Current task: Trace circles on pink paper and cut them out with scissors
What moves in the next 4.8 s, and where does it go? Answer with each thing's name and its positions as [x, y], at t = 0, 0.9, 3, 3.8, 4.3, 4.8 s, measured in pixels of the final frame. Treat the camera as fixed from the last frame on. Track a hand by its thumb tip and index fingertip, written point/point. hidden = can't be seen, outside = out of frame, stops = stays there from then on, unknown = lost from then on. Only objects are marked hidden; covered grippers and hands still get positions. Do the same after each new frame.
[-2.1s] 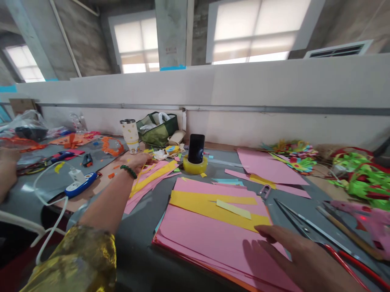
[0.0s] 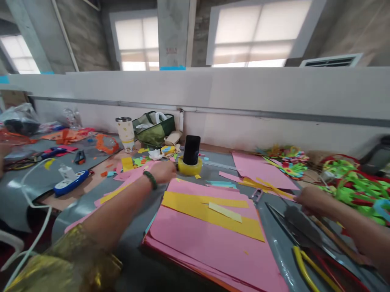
thin yellow paper offcuts: [272, 189] [286, 206] stops
bunch of wide yellow paper strips: [119, 191] [152, 161] [160, 173] [205, 212] [197, 217] [196, 219]
left hand: [179, 180]/[175, 180] [162, 155]/[162, 158] [169, 158]/[168, 160] [223, 171]/[230, 178] [224, 182]/[223, 191] [224, 180]/[221, 191]
right hand: [291, 188]/[305, 200] [245, 196]/[242, 199] unknown

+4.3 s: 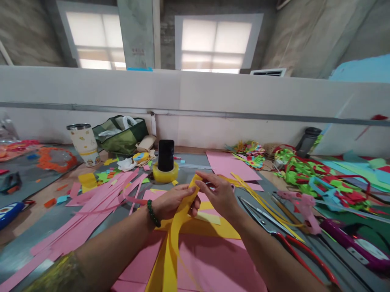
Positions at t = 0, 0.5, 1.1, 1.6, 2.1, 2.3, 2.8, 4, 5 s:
bunch of wide yellow paper strips: [176, 227] [174, 229] [176, 234] [199, 191] [177, 187] [175, 188] [172, 189] [169, 186] [181, 191]
left hand: [198, 185]/[199, 194] [198, 185]/[197, 195] [202, 190]/[203, 201] [200, 201]/[200, 209] [178, 164]/[185, 179] [183, 176]/[184, 180] [178, 170]/[175, 178] [175, 167]/[173, 172] [196, 184]/[189, 195]
right hand: [196, 182]/[193, 173] [197, 184]/[189, 177] [201, 177]/[201, 181] [235, 156]/[235, 158] [181, 209]/[176, 212] [178, 216]/[172, 217] [178, 217]/[169, 218] [172, 216]/[172, 212] [191, 184]/[197, 168]

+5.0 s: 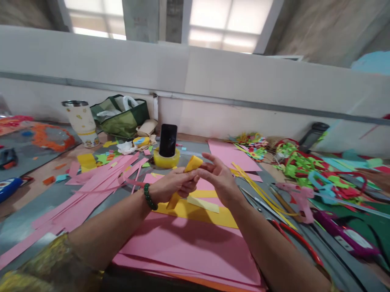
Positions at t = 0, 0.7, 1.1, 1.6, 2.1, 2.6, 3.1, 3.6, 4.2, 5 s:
bunch of wide yellow paper strips: [186, 177] [197, 175] [189, 169] [188, 170] [195, 177] [198, 179] [206, 186] [194, 172] [196, 174] [189, 187]
red and yellow handled scissors: [273, 223] [273, 223] [273, 223] [312, 232] [303, 237] [284, 248] [295, 249] [305, 230] [265, 231] [265, 231]
left hand: [202, 171]/[194, 181] [201, 181]/[203, 192] [194, 172]/[196, 182] [192, 170]/[196, 179] [195, 180]/[199, 195] [197, 184]/[203, 201] [204, 195]/[206, 214] [198, 178]/[201, 189] [201, 177]/[204, 188] [192, 159]/[195, 182]
right hand: [197, 170]/[203, 155] [205, 166]/[211, 160] [265, 211]/[264, 206] [309, 237]/[300, 225] unknown

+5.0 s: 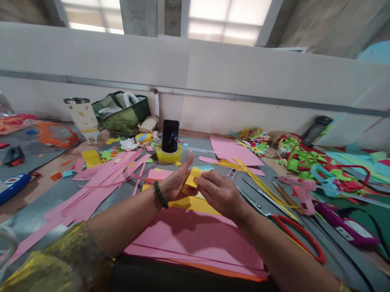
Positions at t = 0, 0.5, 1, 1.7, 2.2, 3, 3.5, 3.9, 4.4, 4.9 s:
left hand: [195, 153]/[198, 176] [203, 175]/[202, 177] [202, 175]/[200, 176] [203, 174]/[200, 176] [203, 175]/[199, 178] [203, 179]/[200, 178] [202, 187]/[204, 185] [205, 183]/[206, 190] [208, 186]/[206, 193] [208, 180]/[207, 193]
right hand: [201, 184]/[195, 186] [196, 188]/[196, 194] [196, 187]/[191, 187] [188, 191]/[190, 193] [187, 193]/[191, 190] [191, 187]/[194, 187] [197, 174]/[198, 178] [200, 175]/[201, 178] [201, 174]/[200, 179] [203, 173]/[201, 175]

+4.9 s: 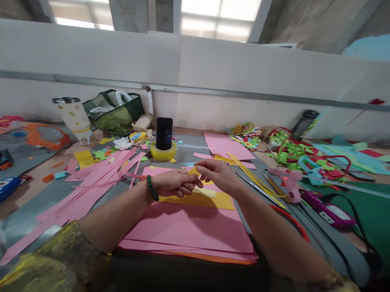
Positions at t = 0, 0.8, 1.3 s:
red and yellow handled scissors: [274, 208] [303, 201] [251, 229]
left hand: [201, 174]/[200, 187] [195, 169]/[207, 179] [194, 172]/[207, 182]
right hand: [195, 167]/[194, 169] [290, 214]/[284, 193] [304, 239]/[233, 238]

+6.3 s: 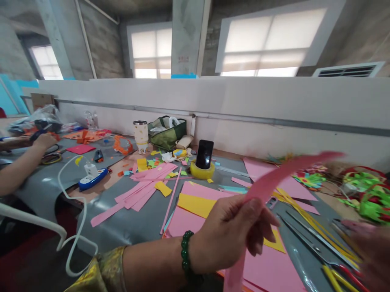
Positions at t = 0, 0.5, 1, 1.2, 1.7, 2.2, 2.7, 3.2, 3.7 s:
bunch of pink paper strips: [253, 199] [268, 230] [249, 231] [237, 234] [243, 245] [245, 245] [262, 236] [276, 254] [269, 258]
left hand: [264, 197]/[281, 228] [271, 229]/[295, 242] [255, 198]/[273, 201] [252, 197]/[266, 212] [266, 213]/[267, 234] [275, 220]/[274, 233] [274, 244]/[292, 280] [173, 168]/[168, 170] [163, 159]/[160, 158]

